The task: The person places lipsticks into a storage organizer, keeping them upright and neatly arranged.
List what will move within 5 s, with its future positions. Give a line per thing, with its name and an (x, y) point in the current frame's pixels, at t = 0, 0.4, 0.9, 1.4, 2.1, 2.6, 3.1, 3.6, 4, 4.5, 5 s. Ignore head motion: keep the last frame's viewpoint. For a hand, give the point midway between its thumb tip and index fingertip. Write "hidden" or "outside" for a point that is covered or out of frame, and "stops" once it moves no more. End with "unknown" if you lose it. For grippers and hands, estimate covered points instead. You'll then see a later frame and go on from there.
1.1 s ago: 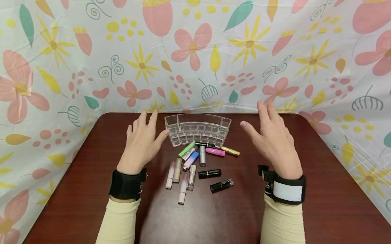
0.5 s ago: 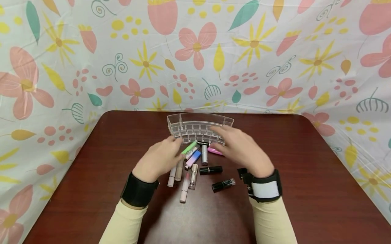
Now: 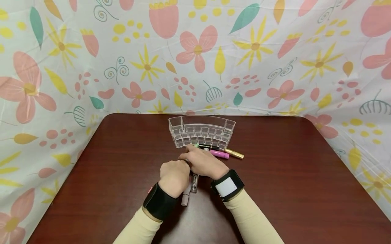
beige lipstick tube: hidden hidden hidden (191, 140) (202, 122) (208, 116) (207, 114) (211, 114) (213, 112) (202, 119) (184, 120)
left hand: (190, 176) (189, 175) (190, 175) (194, 142) (197, 123) (200, 117) (199, 112) (206, 117) (213, 122) (213, 119) (191, 118)
right hand: (188, 164) (188, 166) (189, 163) (201, 144) (224, 125) (234, 118) (228, 117) (232, 110) (230, 102) (215, 108) (216, 109)

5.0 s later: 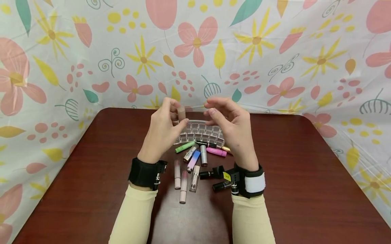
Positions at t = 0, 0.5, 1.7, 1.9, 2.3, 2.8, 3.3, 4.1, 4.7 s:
beige lipstick tube: (181, 116) (176, 121) (182, 123) (181, 123) (181, 123) (181, 124) (181, 124) (181, 124) hidden
silver lipstick tube: (203, 155) (203, 155) (203, 155) (203, 155) (203, 155) (203, 155) (205, 155) (206, 155) (199, 131)
left hand: (189, 114) (182, 118) (188, 119) (187, 117) (198, 120) (203, 152) (210, 159) (210, 158) (199, 131)
right hand: (214, 106) (223, 106) (218, 109) (217, 109) (217, 110) (207, 137) (205, 145) (209, 145) (211, 131)

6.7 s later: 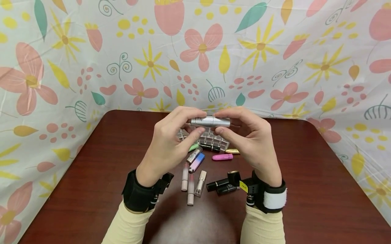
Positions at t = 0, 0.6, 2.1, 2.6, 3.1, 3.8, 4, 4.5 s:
silver lipstick tube: (211, 122) (215, 122) (210, 123) (207, 123) (196, 118) (179, 123) (175, 123) (174, 124)
left hand: (211, 123) (216, 128) (215, 122) (217, 123) (207, 118) (186, 119) (182, 122) (180, 124)
right hand: (224, 124) (227, 119) (217, 113) (215, 112) (209, 113) (205, 126) (207, 141) (203, 144)

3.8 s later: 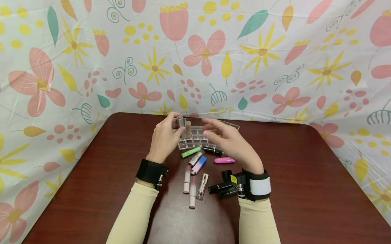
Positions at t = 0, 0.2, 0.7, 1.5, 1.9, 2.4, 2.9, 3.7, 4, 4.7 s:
left hand: (189, 122) (185, 124) (183, 126) (186, 127) (185, 127) (185, 127) (185, 124) (215, 156) (208, 164) (206, 164)
right hand: (208, 128) (209, 144) (205, 147) (205, 147) (204, 148) (203, 149) (206, 147) (224, 154) (214, 158) (208, 158)

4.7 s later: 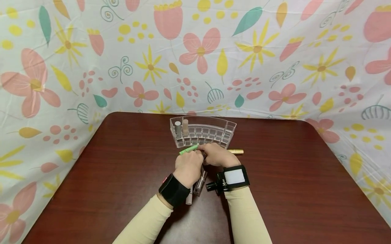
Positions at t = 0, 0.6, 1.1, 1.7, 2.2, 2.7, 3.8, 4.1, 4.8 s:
pink and blue gradient lipstick: (200, 158) (202, 155) (204, 130) (207, 124) (207, 124) (208, 124) (201, 125) (201, 126) (206, 126)
left hand: (204, 162) (202, 155) (205, 129) (205, 125) (204, 123) (204, 124) (209, 120) stops
right hand: (206, 156) (211, 154) (215, 133) (222, 127) (226, 127) (227, 127) (210, 123) (210, 121) (213, 119)

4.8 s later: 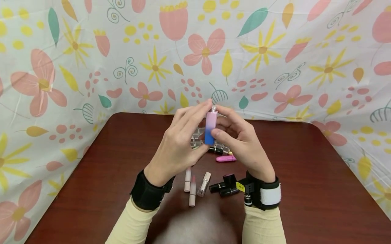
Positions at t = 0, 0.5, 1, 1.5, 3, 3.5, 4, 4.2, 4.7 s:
pink and blue gradient lipstick: (211, 127) (211, 128) (210, 127) (211, 126) (201, 126) (185, 132) (183, 137) stops
left hand: (216, 122) (217, 124) (216, 124) (216, 123) (209, 121) (193, 127) (191, 132) stops
right hand: (218, 119) (219, 120) (217, 123) (220, 118) (209, 120) (203, 133) (199, 145) (199, 149) (197, 153)

